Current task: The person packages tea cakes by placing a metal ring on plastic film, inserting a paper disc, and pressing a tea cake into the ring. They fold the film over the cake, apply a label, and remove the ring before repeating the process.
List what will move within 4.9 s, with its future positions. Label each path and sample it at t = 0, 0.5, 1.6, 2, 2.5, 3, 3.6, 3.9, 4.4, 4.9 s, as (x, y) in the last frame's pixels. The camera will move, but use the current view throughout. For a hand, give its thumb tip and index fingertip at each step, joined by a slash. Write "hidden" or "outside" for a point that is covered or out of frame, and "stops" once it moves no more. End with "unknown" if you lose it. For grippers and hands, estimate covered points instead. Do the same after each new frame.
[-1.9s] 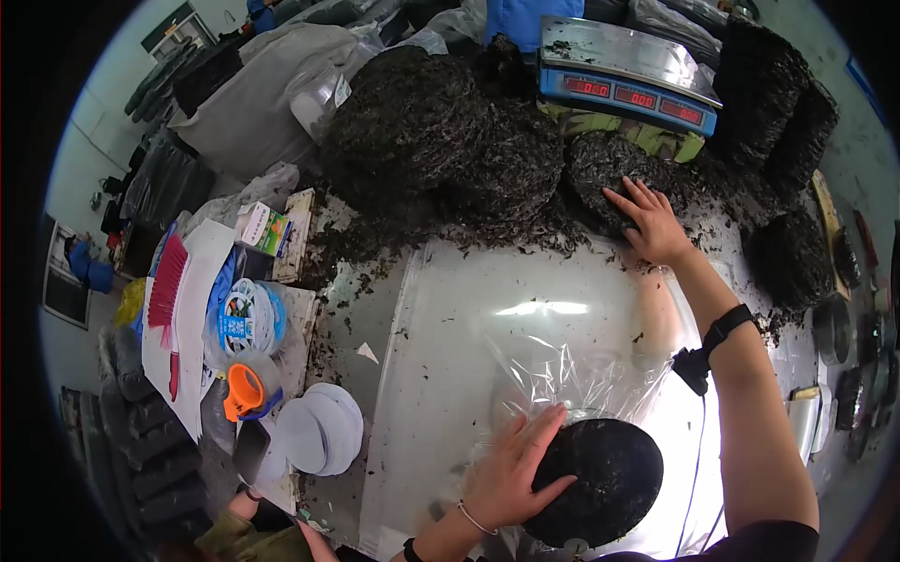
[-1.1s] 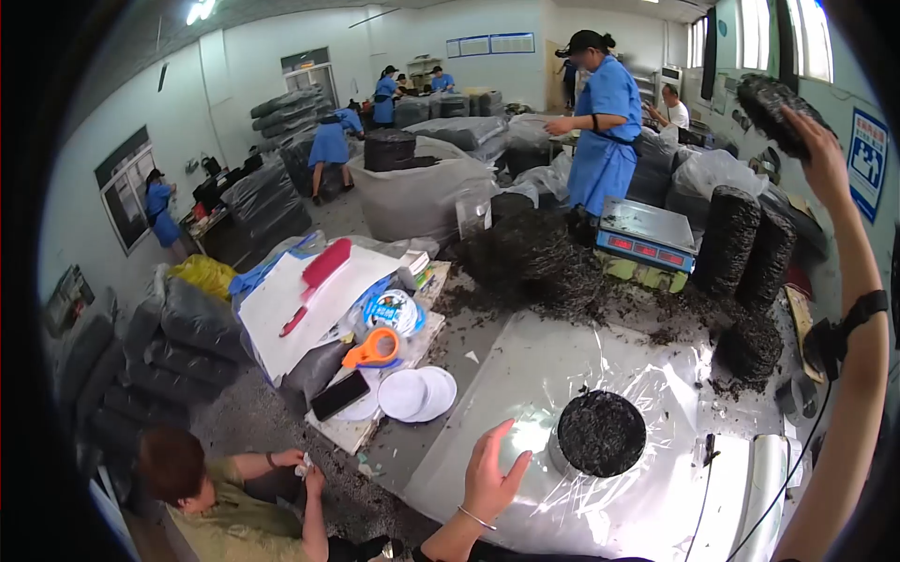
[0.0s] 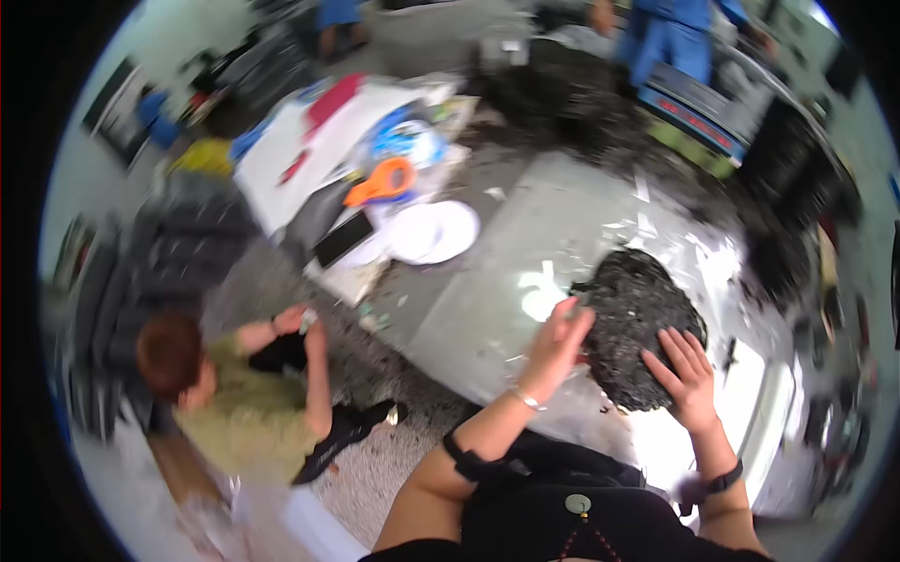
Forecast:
dark round tea cake: (643, 334) (638, 294) (634, 298) (631, 302) (641, 312) stops
clear plastic film: (619, 309) (619, 309) (619, 309) (619, 309) (616, 311) (646, 275) (637, 326) (633, 327) (634, 319) (638, 316)
left hand: (588, 314)/(579, 302) (554, 271)/(554, 265) (620, 333)/(635, 267) (641, 343)/(653, 289) (627, 464)/(639, 432) (644, 307)/(640, 282) (648, 304)/(665, 268) (634, 314)/(640, 303) (638, 317)/(657, 287) (632, 322)/(655, 301)
right hand: (665, 382)/(646, 353) (649, 335)/(637, 303) (632, 341)/(644, 282) (642, 409)/(660, 412) (621, 380)/(681, 344) (658, 315)/(667, 288) (639, 327)/(636, 298) (640, 320)/(652, 278) (650, 345)/(653, 319) (730, 523)/(751, 488)

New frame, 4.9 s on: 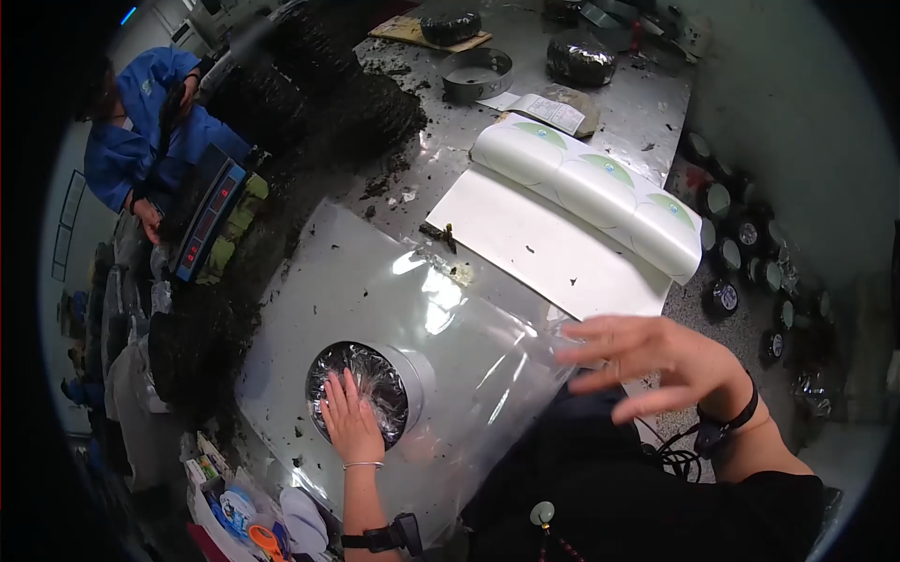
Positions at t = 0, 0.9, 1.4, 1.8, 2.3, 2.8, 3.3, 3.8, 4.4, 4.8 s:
round green and white label: hidden (658, 224) outside hidden (340, 230) (352, 286) (402, 292) (405, 367) (419, 362) (413, 357)
left hand: (361, 407)/(342, 375) (385, 401)/(350, 371) (387, 397)/(334, 376) (383, 398)/(334, 380) (388, 396)/(336, 378) (393, 380)/(339, 365) (381, 398)/(334, 379) (364, 404)/(344, 387) (382, 465)/(365, 444) (298, 426)/(311, 404)
right hand: (620, 421)/(575, 380) (663, 263)/(660, 255) outside unknown

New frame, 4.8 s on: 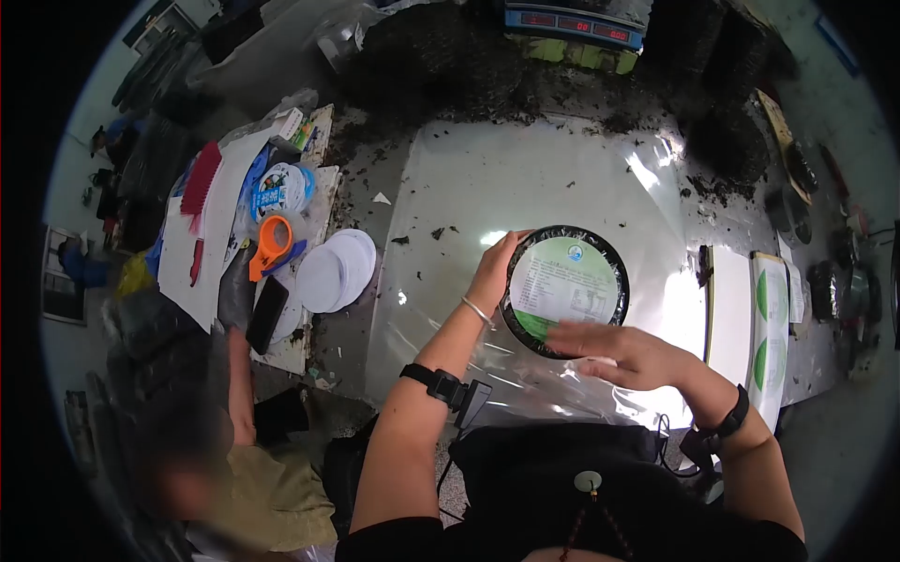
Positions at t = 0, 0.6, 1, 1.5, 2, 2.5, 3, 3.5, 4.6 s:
dark round tea cake: (565, 291) (565, 291) (606, 300) (796, 518) hidden hidden hidden hidden hidden
gray metal ring: (564, 292) (597, 306) (667, 377) (662, 481) (687, 462) (695, 456) (744, 449) (726, 314) (749, 371)
clear plastic film: (565, 291) (565, 291) (606, 300) (796, 518) hidden hidden hidden hidden hidden
round green and white label: (564, 289) (564, 289) (577, 262) hidden hidden hidden hidden hidden hidden
clear plastic film: hidden hidden hidden (573, 305) (573, 305) (581, 297) (593, 302) (590, 280) (584, 306)
left hand: (514, 229)/(534, 229) (581, 273)/(549, 255) (701, 434)/(698, 415) (773, 520)/(792, 470) (675, 390)/(663, 363) (608, 340)/(606, 288) (659, 390)/(650, 389) (614, 311)/(609, 315) (650, 372)/(650, 373)
right hand: (575, 376)/(542, 338) (567, 338)/(567, 292) (574, 322)/(573, 283) (662, 451)/(636, 458) (696, 450)/(670, 442) (718, 458)/(676, 441) (788, 456)/(776, 430) (712, 345)/(704, 330) (735, 408)/(738, 394)

